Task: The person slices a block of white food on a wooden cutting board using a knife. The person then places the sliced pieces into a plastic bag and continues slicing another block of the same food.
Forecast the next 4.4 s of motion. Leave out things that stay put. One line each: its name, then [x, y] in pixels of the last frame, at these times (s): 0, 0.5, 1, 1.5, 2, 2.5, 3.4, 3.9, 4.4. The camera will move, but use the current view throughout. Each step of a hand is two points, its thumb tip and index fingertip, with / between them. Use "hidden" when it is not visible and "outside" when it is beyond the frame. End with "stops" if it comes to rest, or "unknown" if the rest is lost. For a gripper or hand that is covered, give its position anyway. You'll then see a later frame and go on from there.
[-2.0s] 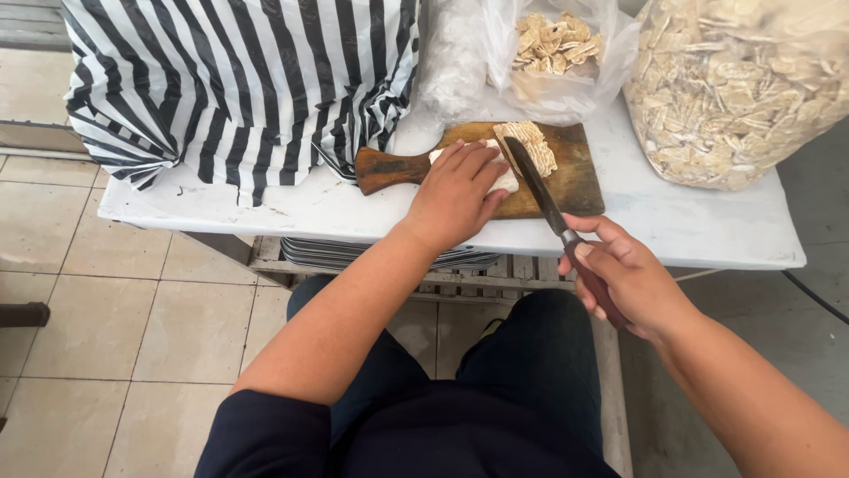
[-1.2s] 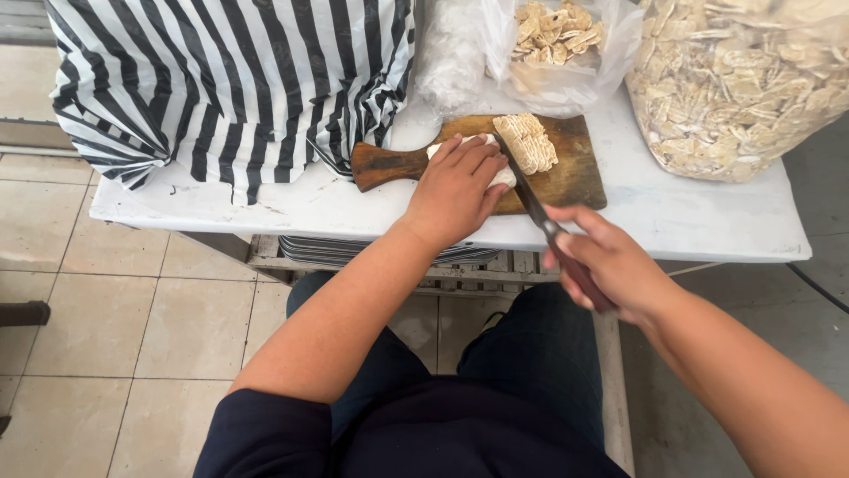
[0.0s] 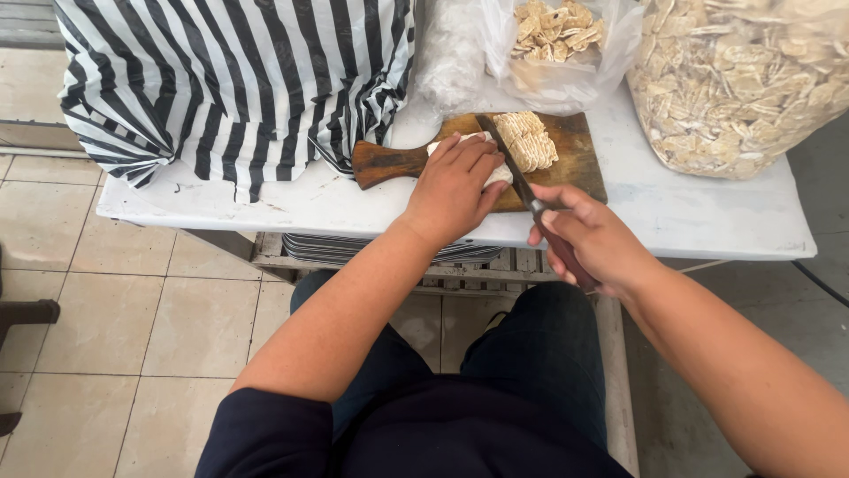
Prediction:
knife with reddish-brown handle: [533, 203] [569, 258] [554, 232] [535, 212] [553, 228] [556, 231] [560, 249] [552, 230] [544, 223]
right hand: [548, 216]/[528, 194] [588, 274]/[566, 248] [570, 250]/[551, 223] [549, 227]/[532, 202] [570, 244]/[547, 218] [575, 248]/[551, 220] [580, 267]/[557, 241] [570, 249]/[547, 221] [562, 237]/[540, 214]

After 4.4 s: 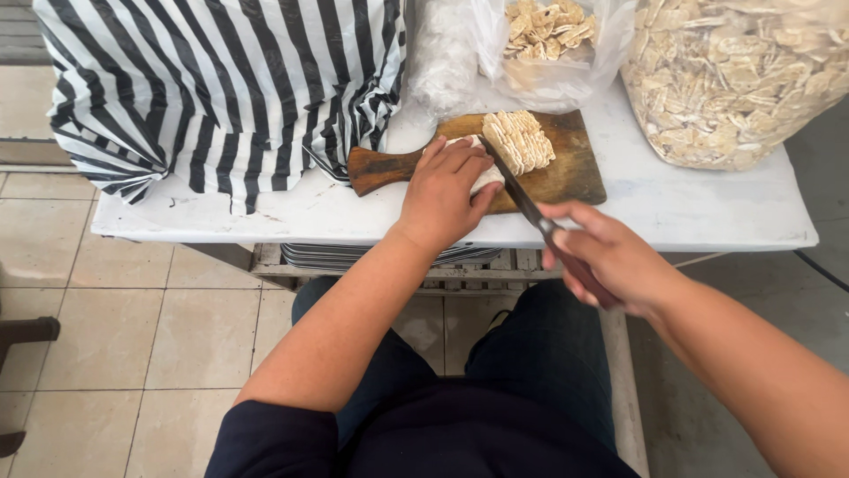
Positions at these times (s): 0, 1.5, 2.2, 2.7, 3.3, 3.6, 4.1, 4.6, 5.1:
knife with reddish-brown handle: [543, 223] [525, 204] [546, 222] [523, 208] [540, 217] [546, 223] [583, 267] [549, 217] [548, 214]
left hand: [495, 186]/[491, 162] [496, 187]/[492, 161] [495, 188]/[490, 159] [495, 187]/[488, 161] [500, 192]/[492, 164] [493, 195]/[473, 140] [490, 193]/[470, 142] [492, 193]/[471, 144] [497, 193]/[479, 145]
right hand: [561, 237]/[539, 214] [539, 216]/[517, 193] [562, 237]/[540, 212] [538, 219]/[517, 196] [556, 229]/[534, 203] [564, 236]/[540, 212] [603, 280]/[574, 258] [565, 228]/[542, 206] [565, 225]/[545, 205]

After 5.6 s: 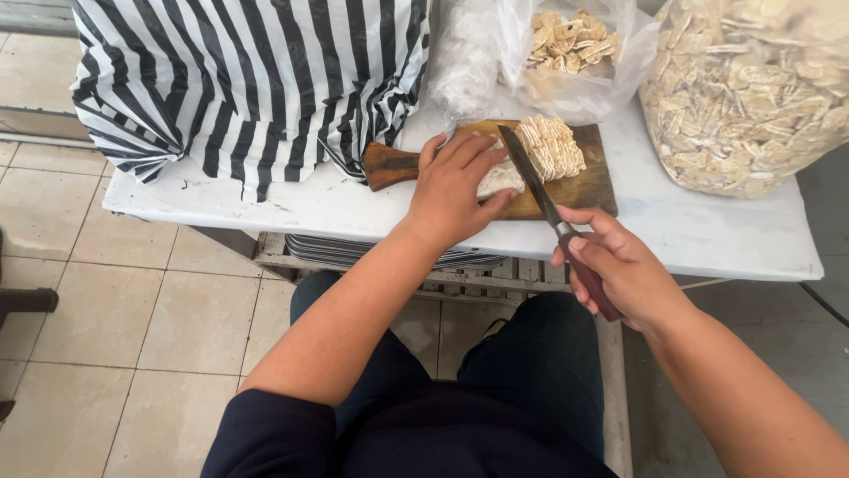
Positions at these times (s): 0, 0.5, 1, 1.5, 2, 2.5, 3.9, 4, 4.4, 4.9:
knife with reddish-brown handle: [558, 224] [556, 229] [548, 224] [568, 237] [545, 216] [573, 262] [587, 266] [584, 270] [565, 255] [562, 237]
white block of tempeh: [490, 175] [487, 173] [486, 169] [486, 170] [484, 169] [484, 170] [493, 169] [492, 178] [488, 199] [489, 179]
left hand: [509, 193]/[503, 155] [506, 191]/[501, 159] [507, 191]/[501, 159] [506, 191]/[500, 160] [504, 188]/[499, 158] [506, 190]/[499, 159] [513, 185]/[505, 158] [513, 193]/[504, 165] [509, 220]/[500, 189] [508, 194]/[502, 165]
right hand: [575, 243]/[555, 215] [572, 247]/[552, 218] [565, 242]/[546, 216] [585, 253]/[565, 228] [563, 231]/[543, 206] [592, 279]/[567, 253] [602, 276]/[580, 259] [599, 282]/[580, 264] [579, 265]/[564, 240] [577, 252]/[558, 217]

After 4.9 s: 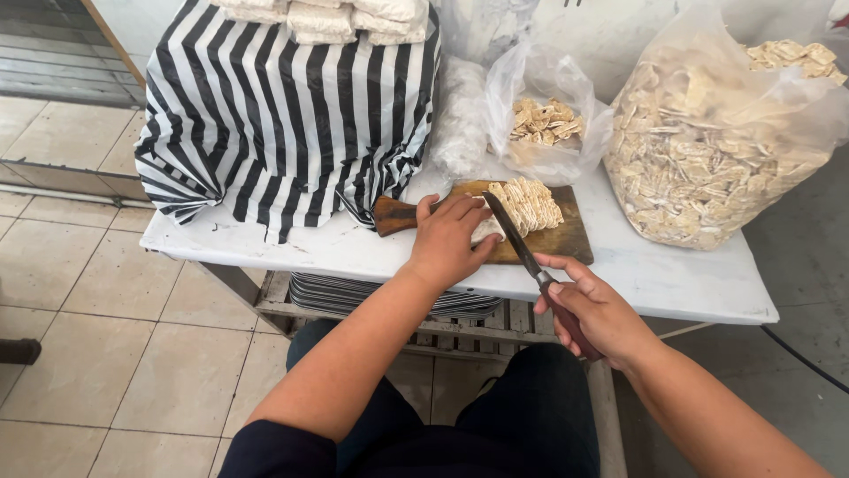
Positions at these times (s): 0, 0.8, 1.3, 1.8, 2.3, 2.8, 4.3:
knife with reddish-brown handle: [540, 275] [524, 261] [544, 291] [535, 276] [538, 287] [547, 286] [529, 269]
right hand: [553, 287]/[536, 258] [537, 271]/[523, 245] [559, 306]/[539, 272] [549, 291]/[529, 257] [554, 302]/[533, 271] [566, 304]/[545, 269] [541, 282]/[523, 248]

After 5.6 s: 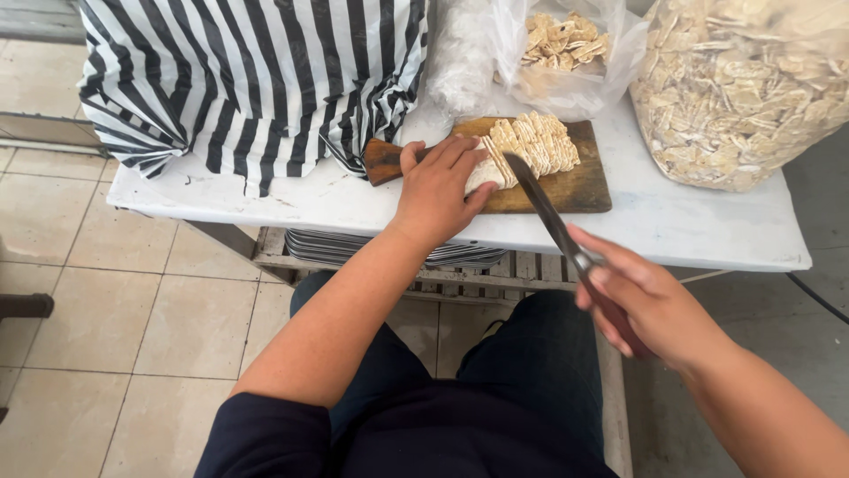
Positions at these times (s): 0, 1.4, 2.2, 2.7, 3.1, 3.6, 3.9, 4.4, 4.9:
knife with reddish-brown handle: [576, 255] [544, 238] [548, 217] [548, 225] [549, 229] [533, 211] [570, 265] [553, 231] [526, 205]
right hand: [598, 276]/[573, 231] [559, 253]/[539, 217] [561, 226]/[545, 193] [562, 240]/[542, 201] [563, 243]/[542, 203] [546, 222]/[525, 189] [588, 275]/[562, 246] [567, 246]/[545, 205] [536, 215]/[517, 182]

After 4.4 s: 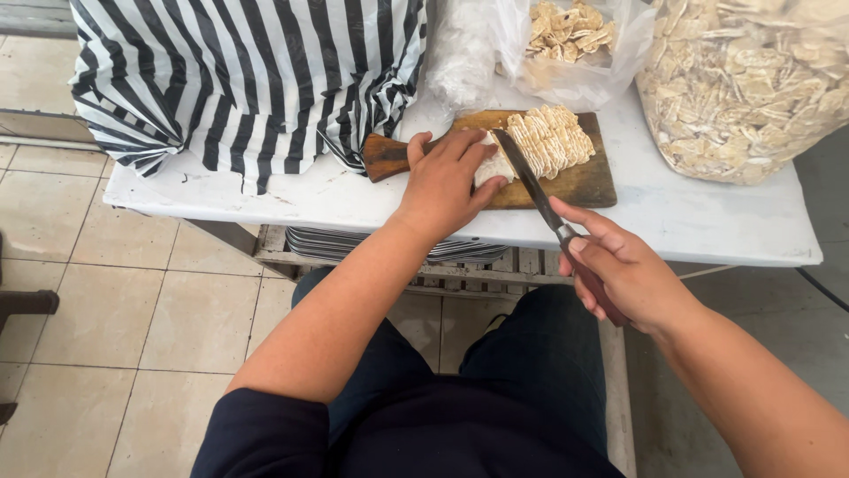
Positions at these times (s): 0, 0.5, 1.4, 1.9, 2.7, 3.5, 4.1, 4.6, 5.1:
knife with reddish-brown handle: [560, 228] [532, 201] [551, 220] [531, 201] [551, 223] [544, 219] [567, 262] [547, 216] [530, 206]
right hand: [574, 244]/[552, 202] [543, 212]/[523, 178] [565, 237]/[545, 195] [542, 213]/[521, 179] [564, 239]/[544, 198] [559, 233]/[537, 193] [581, 273]/[558, 239] [561, 231]/[541, 192] [544, 219]/[524, 183]

